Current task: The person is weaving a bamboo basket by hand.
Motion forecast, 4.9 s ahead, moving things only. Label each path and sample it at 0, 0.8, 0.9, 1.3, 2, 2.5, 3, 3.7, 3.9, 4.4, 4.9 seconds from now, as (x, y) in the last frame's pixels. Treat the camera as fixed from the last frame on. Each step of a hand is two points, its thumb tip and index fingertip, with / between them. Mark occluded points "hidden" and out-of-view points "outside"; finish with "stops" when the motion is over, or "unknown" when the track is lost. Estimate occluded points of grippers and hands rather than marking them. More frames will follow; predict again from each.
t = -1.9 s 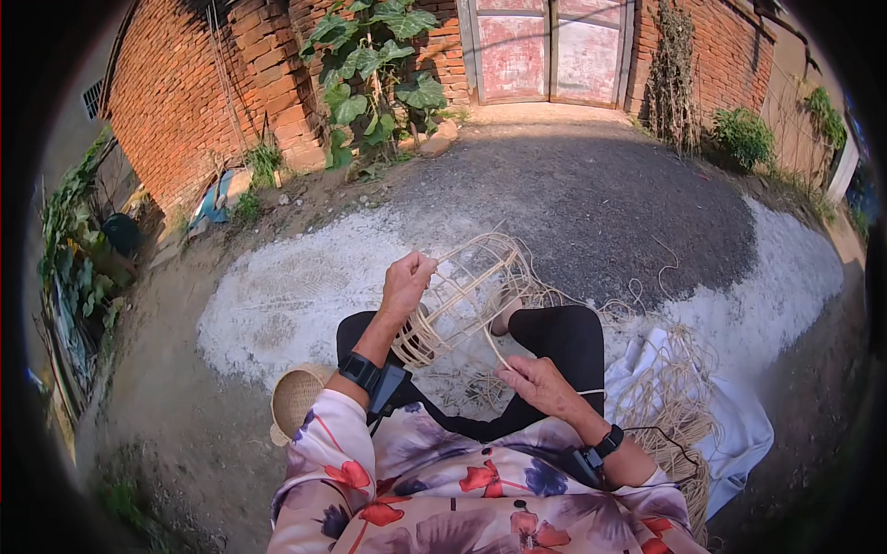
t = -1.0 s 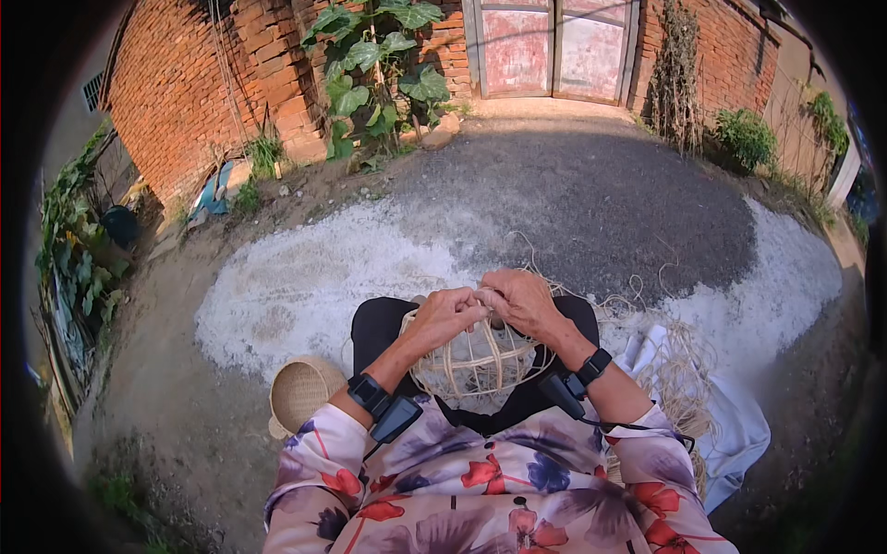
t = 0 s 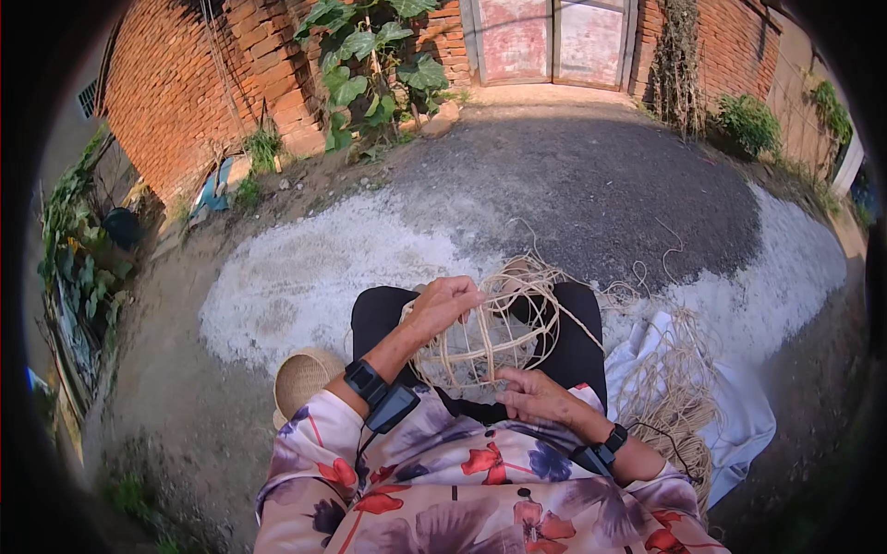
long thin bamboo strip: (561, 310) (558, 292) (559, 291) (556, 292) (512, 290) (543, 291) (577, 300) (575, 297) (575, 291) (560, 287) (552, 291)
left hand: (482, 297)/(473, 309) (484, 295)/(473, 303) (485, 296)/(473, 302) (487, 300)/(489, 295) (483, 307)/(487, 294) (489, 303)/(477, 290) (487, 302)/(482, 295) (484, 301)/(477, 306) (490, 300)/(489, 299) (493, 306)/(498, 301) (488, 300)/(494, 292)
right hand: (501, 397)/(486, 380) (518, 364)/(510, 342) (517, 338)/(517, 319) (498, 324)/(498, 312) (511, 302)/(520, 303) (592, 290)/(590, 273) (712, 375)/(725, 350) (695, 356)/(702, 357) (651, 354)/(657, 349) (497, 325)/(497, 305) (525, 318)/(529, 331)

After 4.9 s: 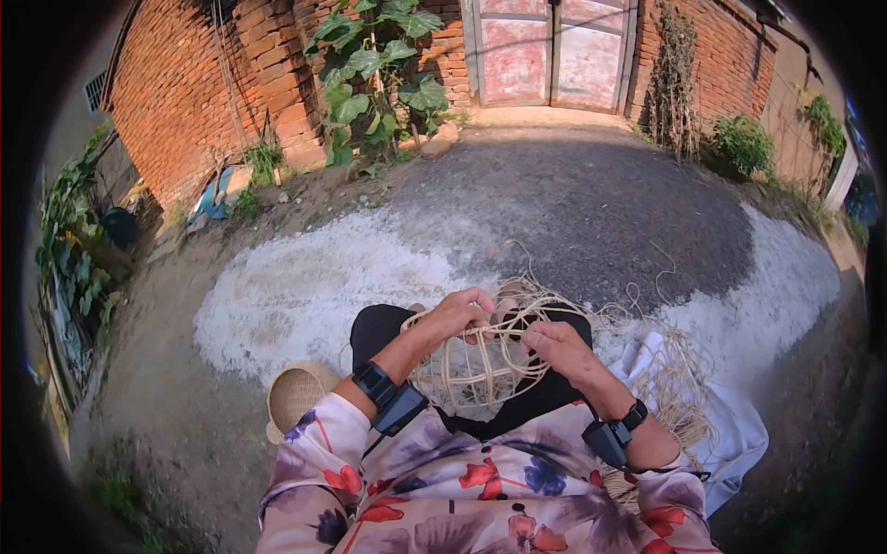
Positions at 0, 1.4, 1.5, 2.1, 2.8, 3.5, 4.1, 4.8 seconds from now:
long thin bamboo strip: (547, 312) (570, 326) (569, 323) (540, 307) (570, 321) (569, 327) (556, 320) (531, 318)
left hand: (486, 320)/(491, 312) (484, 322)/(479, 335) (484, 323)/(479, 337) (478, 348)/(475, 343) (476, 331)/(469, 330) (478, 322)/(470, 331) (476, 328)/(473, 341) (484, 342)/(477, 339)
right hand: (521, 337)/(525, 349) (620, 348)/(619, 341) (601, 344)/(599, 338) (519, 351)/(523, 347) (654, 316)/(657, 316) (697, 378)/(703, 364) (492, 361)/(494, 342) (512, 344)/(517, 345)

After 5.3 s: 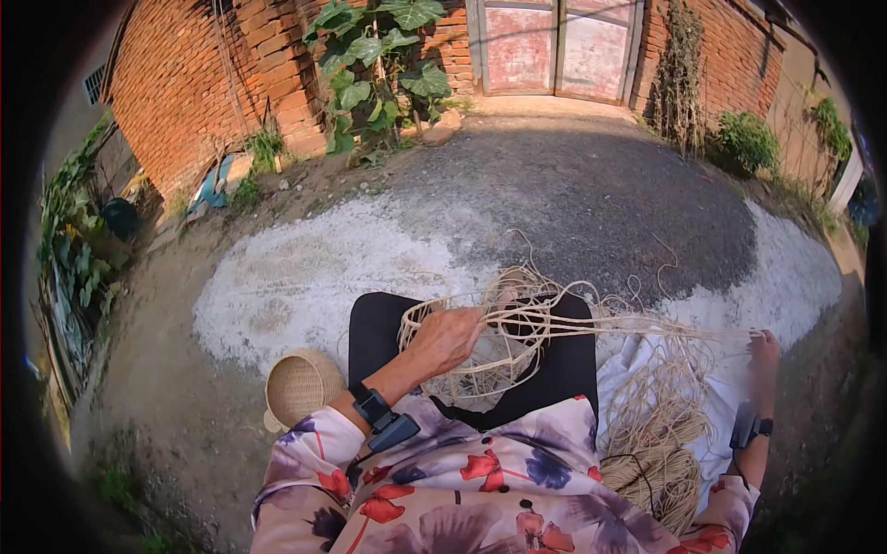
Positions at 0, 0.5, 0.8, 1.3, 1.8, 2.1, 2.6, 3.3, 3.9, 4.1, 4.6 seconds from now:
unfinished bamboo basket frame: (473, 349) (478, 349) (473, 345) (479, 345) (479, 347) (477, 352) (457, 329) (465, 333) (466, 324) (467, 323) (451, 309)
long thin bamboo strip: (589, 324) (562, 319) (546, 361) (555, 297) (563, 310) (559, 318) (599, 317) (580, 328) (560, 316) (557, 322) (544, 338)
left hand: (483, 327)/(473, 326) (487, 323)/(475, 328) (487, 328)/(475, 329) (485, 331)/(479, 322) (482, 325)/(476, 329) (480, 321)/(473, 331) (452, 294)/(449, 305) (461, 293)/(457, 304) (465, 284)/(461, 295) (466, 286)/(462, 296) (432, 264)/(434, 276)
right hand: (753, 335)/(753, 340) (590, 317)/(595, 295) (496, 309)/(502, 305) (478, 309)/(492, 310) (511, 322)/(517, 321) (496, 348)/(508, 348) (782, 331)/(775, 352) (617, 344)/(620, 344) (576, 336)/(578, 328) (577, 326)/(578, 320) (568, 309)/(566, 304)

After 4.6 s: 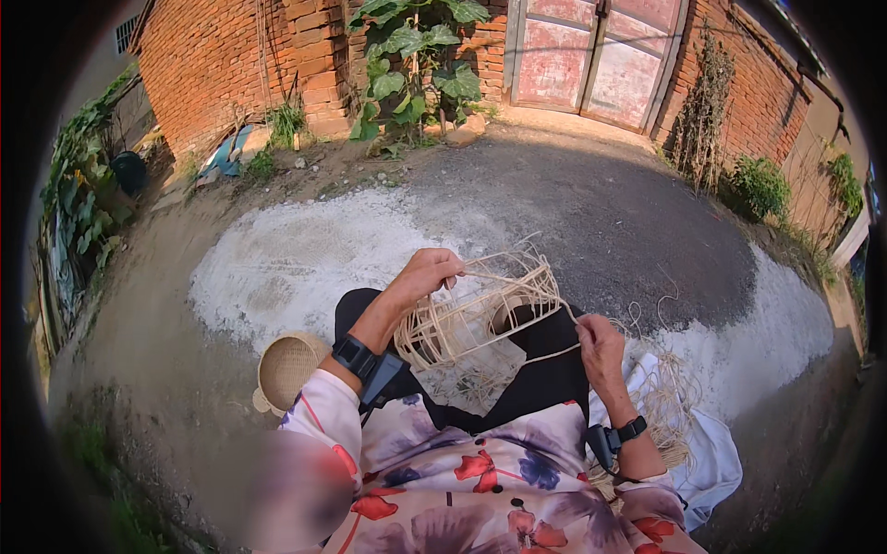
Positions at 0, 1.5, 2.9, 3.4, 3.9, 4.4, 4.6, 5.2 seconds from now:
unfinished bamboo basket frame: (474, 313) (419, 319) (427, 335) (420, 334) stops
long thin bamboo strip: (557, 352) (446, 364) (440, 379) (497, 307) (415, 276) (493, 296) stops
left hand: (461, 266)/(461, 278) (393, 269)/(396, 278) (419, 298)/(416, 305) (424, 308)/(423, 310) (423, 305)/(414, 315) (425, 306)/(415, 313) (424, 306)/(415, 313) (423, 306)/(420, 304)
right hand: (583, 327)/(582, 322) (482, 393)/(470, 382) (446, 397)/(449, 394) (428, 263)/(439, 278) (418, 258)/(432, 252) (441, 393)/(431, 381) (443, 382)/(432, 371) (443, 383)/(430, 372)

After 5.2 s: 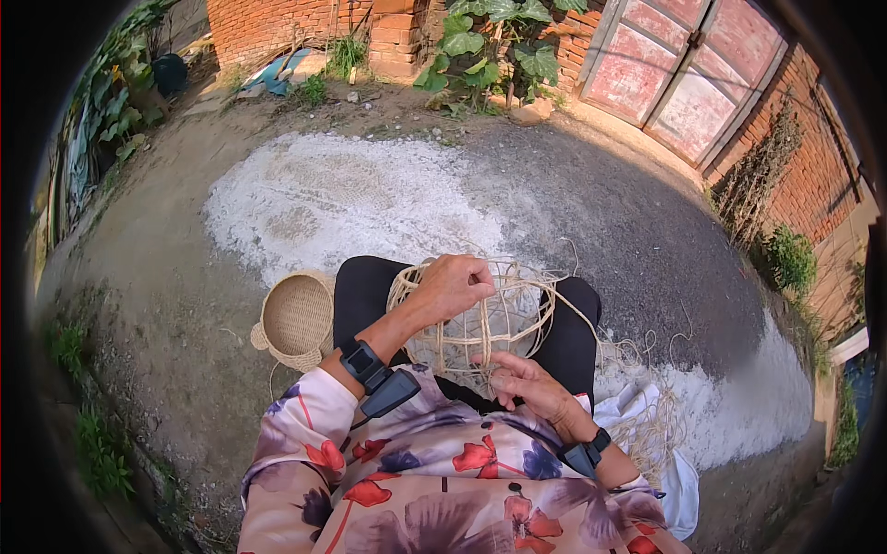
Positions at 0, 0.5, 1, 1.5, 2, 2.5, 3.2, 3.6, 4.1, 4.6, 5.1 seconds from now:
long thin bamboo strip: (568, 303) (536, 277) (531, 278) (525, 285) (503, 287) (612, 310) (554, 357) (587, 310) (569, 284) (567, 278) (566, 278)
left hand: (487, 289)/(483, 286) (492, 298)/(492, 287) (484, 295)/(491, 285) (485, 297)/(487, 287) (490, 296)/(487, 283) (496, 299)/(491, 289) (492, 296)/(493, 293) (494, 300)/(494, 300) (498, 298)/(500, 296) (501, 299)/(506, 290) (495, 299)/(506, 287)
right hand: (492, 379)/(476, 361) (507, 326)/(510, 309) (497, 311)/(505, 299) (507, 323)/(515, 315) (499, 280)/(509, 284) (726, 343)/(729, 349) (556, 378)/(566, 369) (618, 333)/(615, 325) (528, 324)/(519, 310) (502, 335)/(513, 318) (502, 318)/(512, 307)

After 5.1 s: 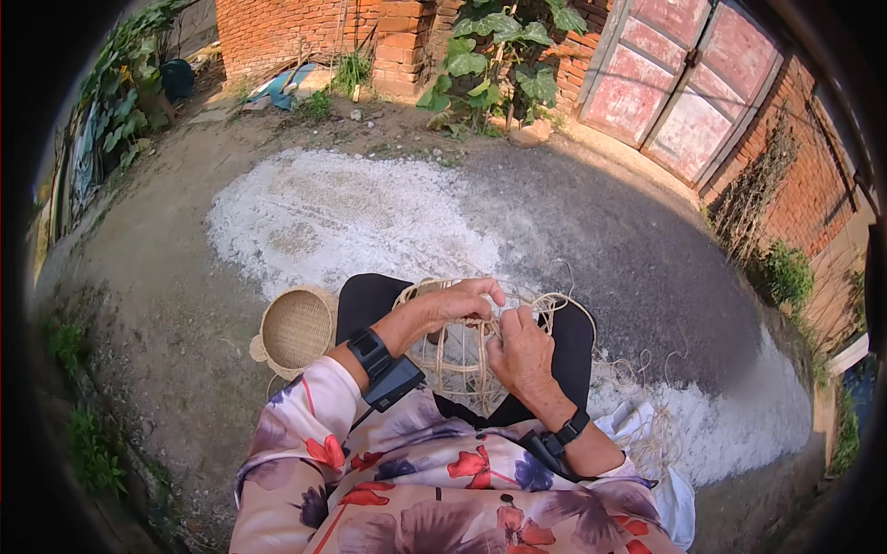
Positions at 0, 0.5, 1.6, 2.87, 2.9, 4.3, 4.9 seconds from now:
unfinished bamboo basket frame: (468, 341) (469, 338) (478, 338) (487, 338) (486, 337) (490, 349) (493, 354)
long thin bamboo strip: (559, 298) (558, 298) (569, 323) (570, 302) (569, 301) (582, 322) (559, 350)
left hand: (490, 318)/(501, 306) (498, 322)/(507, 314) (507, 312)/(500, 314) (510, 333)/(498, 324) (508, 335)/(495, 323) (500, 320)/(488, 330) (511, 340)/(500, 333)
right hand: (497, 336)/(506, 326) (526, 312)/(519, 326) (522, 399)/(529, 387) (534, 340)/(538, 352) (535, 341)/(539, 354) (511, 356)/(520, 335) (590, 372)/(588, 353)

